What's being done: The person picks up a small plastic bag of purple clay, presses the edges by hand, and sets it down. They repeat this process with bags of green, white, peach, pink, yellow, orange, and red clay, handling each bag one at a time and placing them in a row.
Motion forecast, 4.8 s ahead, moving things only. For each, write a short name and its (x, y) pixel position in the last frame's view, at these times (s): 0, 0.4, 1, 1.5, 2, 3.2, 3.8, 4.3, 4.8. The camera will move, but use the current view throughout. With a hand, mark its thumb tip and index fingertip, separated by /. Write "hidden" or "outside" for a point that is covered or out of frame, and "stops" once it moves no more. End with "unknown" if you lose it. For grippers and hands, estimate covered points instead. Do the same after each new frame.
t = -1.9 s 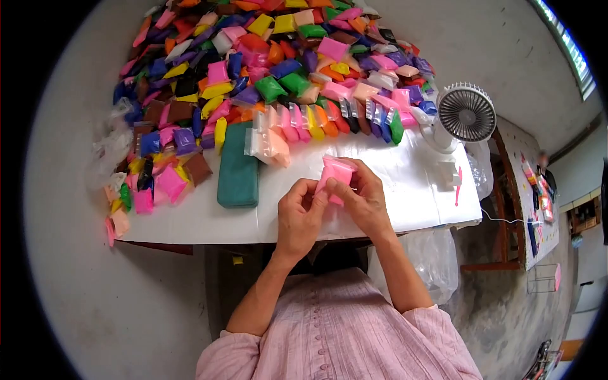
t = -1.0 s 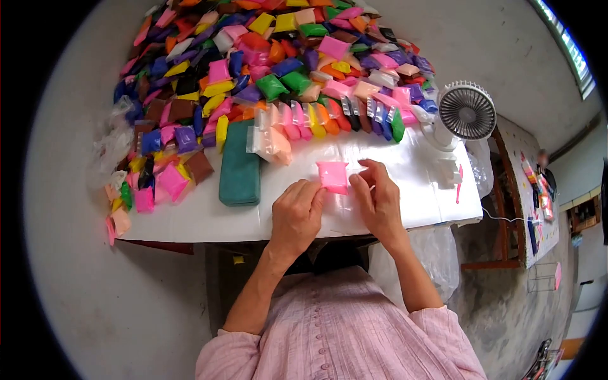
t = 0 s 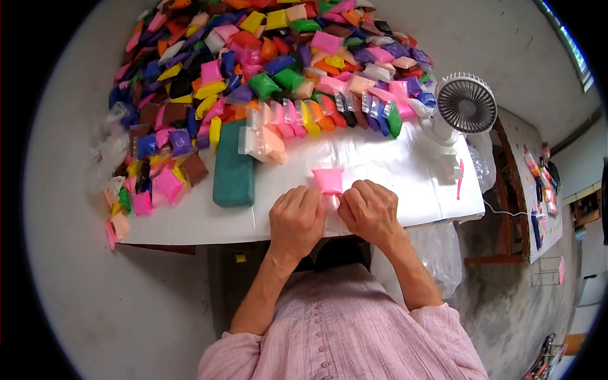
light pink clay bag: (329, 181) (330, 180) (295, 146) (289, 145) stops
hot pink clay bag: (211, 72) (211, 72) (211, 72) (211, 72) (211, 72) (211, 72) (203, 52) (348, 166) (348, 169)
left hand: (319, 197)/(316, 201) (314, 202)/(315, 195) (292, 196)/(291, 187) (293, 199)/(292, 191) (295, 199)/(292, 193) (202, 84)/(196, 84) (208, 57)/(191, 53) (351, 179)/(341, 164) (343, 182)/(343, 168)
right hand: (344, 196)/(353, 203) (347, 178)/(342, 182) (301, 161)/(313, 155) (297, 165)/(309, 159) (291, 155)/(301, 147) (319, 175)/(322, 168) (321, 171)/(325, 166) (345, 166)/(347, 157) (334, 177)/(346, 167)

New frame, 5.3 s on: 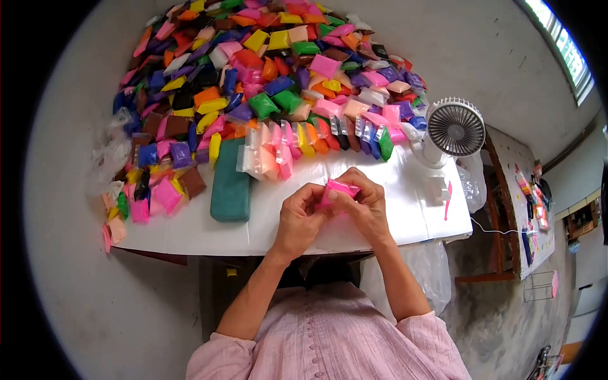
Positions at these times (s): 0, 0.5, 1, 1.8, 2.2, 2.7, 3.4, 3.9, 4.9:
hot pink clay bag: (338, 194) (340, 193) (340, 200) (341, 205) (348, 204) (349, 203) (355, 204) (351, 203) (345, 195)
left hand: (335, 204)/(332, 195) (336, 205)/(335, 196) (333, 201)/(333, 187) (327, 201)/(332, 190) (348, 216)/(346, 193) (346, 216)/(346, 203) (353, 219)/(352, 206) (348, 219)/(346, 208) (337, 205)/(342, 206)
right hand: (327, 195)/(334, 192) (334, 198)/(338, 197) (342, 194)/(341, 196) (335, 203)/(338, 199) (350, 196)/(348, 201) (339, 203)/(342, 193) (347, 199)/(350, 201) (340, 198)/(344, 199) (340, 202)/(341, 196)

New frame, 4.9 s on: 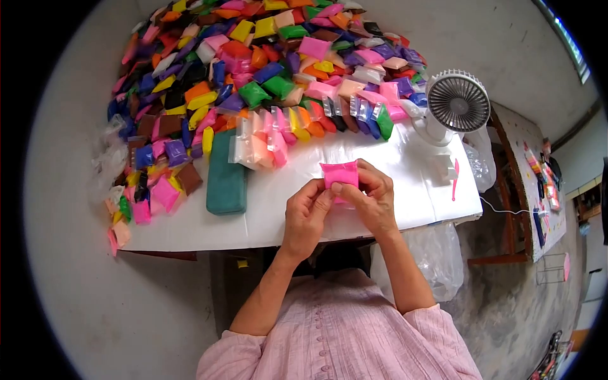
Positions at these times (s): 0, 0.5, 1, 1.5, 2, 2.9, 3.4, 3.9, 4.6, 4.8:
hot pink clay bag: (340, 179) (345, 182) (342, 183) (343, 195) (337, 186) (341, 184) (338, 184) (338, 183) (331, 179) (334, 177)
left hand: (333, 189)/(339, 190) (338, 199)/(340, 191) (334, 193)/(337, 179) (330, 181)/(334, 171) (327, 182)/(319, 161) (334, 203)/(328, 200) (331, 201)/(327, 200) (330, 201)/(326, 205) (328, 198)/(322, 177) (327, 203)/(320, 174)
right hand: (335, 186)/(337, 180) (329, 190)/(335, 184) (332, 195)/(333, 175) (359, 196)/(345, 163) (347, 186)/(360, 155) (352, 173)/(355, 174) (352, 202)/(362, 199) (353, 200)/(358, 203) (336, 202)/(346, 176) (321, 199)/(334, 172)

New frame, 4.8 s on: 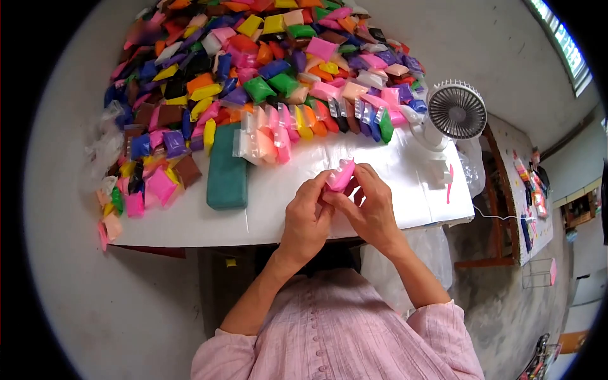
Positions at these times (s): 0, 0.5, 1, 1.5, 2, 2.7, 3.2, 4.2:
hot pink clay bag: (340, 176) (301, 141) (293, 140) stops
yellow clay bag: (209, 133) (209, 133) (209, 133) (209, 133) (206, 131) (301, 171) (329, 173) (333, 179)
left hand: (332, 201)/(328, 171) (303, 190)/(305, 186) (307, 196)/(308, 190) (282, 194)/(284, 186) (209, 136)/(195, 134) (290, 176)/(296, 165) (326, 185)/(325, 172) (313, 186)/(313, 159)
right hand: (328, 196)/(341, 171) (303, 160)/(303, 134) (298, 158)/(299, 133) (308, 158)/(308, 135) (321, 154)/(320, 144) (299, 183)/(302, 160) (318, 182)/(319, 168) (339, 174)/(335, 156)

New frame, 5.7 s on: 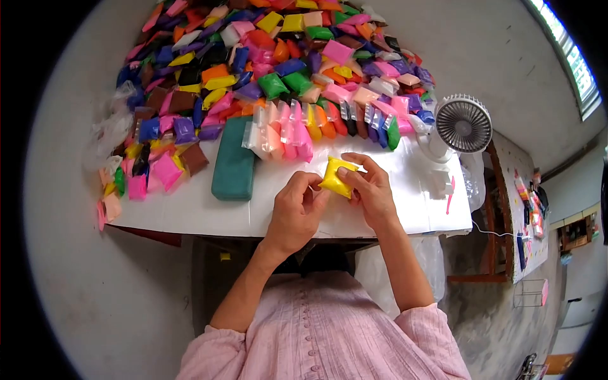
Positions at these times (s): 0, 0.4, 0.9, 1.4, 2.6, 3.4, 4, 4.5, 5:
yellow clay bag: (338, 177) (329, 179) (326, 179) (335, 179) (317, 141) stops
orange clay bag: (215, 72) (215, 72) (215, 72) (215, 72) (215, 72) (215, 72) (219, 69) (269, 104) (355, 182)
left hand: (324, 191)/(323, 184) (319, 188)/(315, 186) (321, 192)/(315, 191) (320, 201)/(320, 194) (306, 194)/(303, 189) (207, 96)/(208, 91) (212, 70)/(209, 68) (268, 112)/(261, 92) (355, 197)/(352, 185)
right hand: (340, 170)/(342, 159) (352, 175)/(359, 168) (342, 192)/(350, 194) (352, 180)/(349, 192) (320, 158)/(326, 133) (333, 184)/(338, 169) (333, 184)/(338, 170) (340, 175)/(345, 165) (362, 181)/(361, 180)

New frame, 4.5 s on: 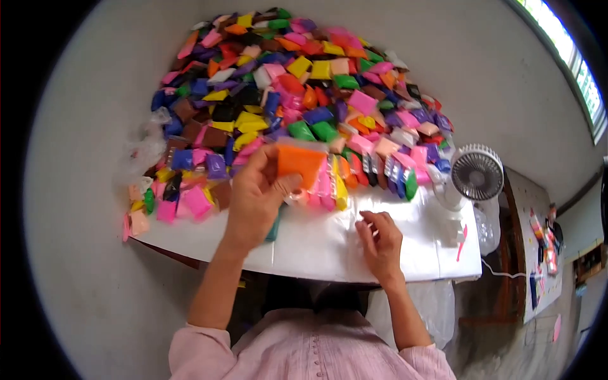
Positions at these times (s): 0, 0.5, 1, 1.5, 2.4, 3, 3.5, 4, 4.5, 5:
orange clay bag: (300, 164) (370, 234) (369, 225) (362, 232) (359, 235) (362, 228) (363, 225) (360, 228) (361, 226) (352, 226)
left hand: (299, 172)/(293, 151) (371, 248)/(368, 236) (353, 242)/(360, 227) (356, 239)/(356, 236) (352, 239)/(351, 244) (346, 234)/(349, 242) (343, 232)/(348, 243) (346, 236)/(350, 238) (344, 241)/(345, 235) (339, 237)/(339, 234)
right hand: (358, 225)/(364, 216) (377, 234)/(376, 232) (369, 229)/(370, 238) (365, 228)/(368, 237) (361, 232)/(363, 236) (357, 235)/(355, 236) (357, 233)/(356, 240) (355, 229)/(353, 238) (360, 223)/(359, 238) (368, 229)/(374, 237)

